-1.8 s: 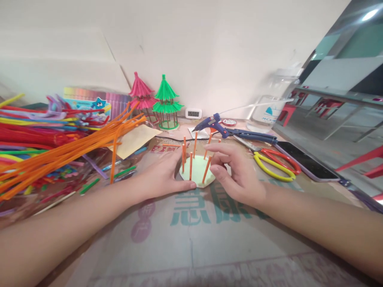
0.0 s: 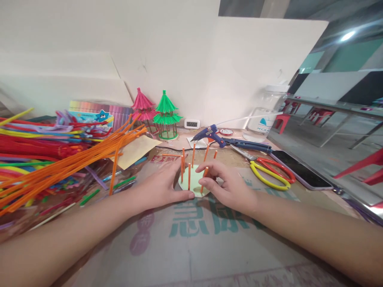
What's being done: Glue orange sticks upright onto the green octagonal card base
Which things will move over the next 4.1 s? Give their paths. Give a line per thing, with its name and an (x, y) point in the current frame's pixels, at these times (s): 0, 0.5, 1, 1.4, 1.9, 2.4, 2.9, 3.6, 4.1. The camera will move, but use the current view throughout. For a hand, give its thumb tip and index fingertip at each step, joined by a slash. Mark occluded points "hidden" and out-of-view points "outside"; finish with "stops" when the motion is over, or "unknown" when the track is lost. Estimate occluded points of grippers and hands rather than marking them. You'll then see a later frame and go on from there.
left hand: (195, 194)/(193, 169) (195, 195)/(198, 158) (194, 196)/(197, 159) (194, 195)/(196, 158) (196, 196)/(196, 159) (196, 195)/(198, 158) (195, 196)/(199, 158) (194, 195)/(195, 158) (194, 195)/(196, 159)
right hand: (198, 180)/(196, 176) (206, 179)/(204, 166) (198, 178)/(204, 189) (197, 179)/(205, 190) (197, 179)/(204, 188) (205, 178)/(201, 157) (207, 179)/(202, 164) (199, 180)/(203, 188) (200, 180)/(204, 188)

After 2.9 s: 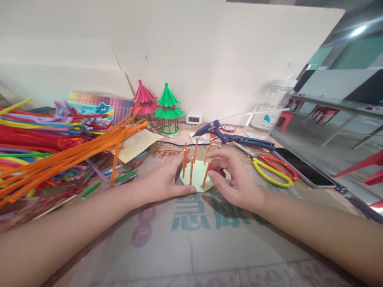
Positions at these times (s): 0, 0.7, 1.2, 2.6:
short orange pipe-cleaner stick: (206, 175) (204, 176) (205, 175) (199, 171)
left hand: (196, 191)/(201, 153) (195, 190)/(197, 153) (196, 190)/(197, 154) (193, 184)/(194, 147)
right hand: (209, 174)/(205, 159) (201, 175)/(204, 183) (201, 175)/(206, 183) (232, 142)/(224, 151)

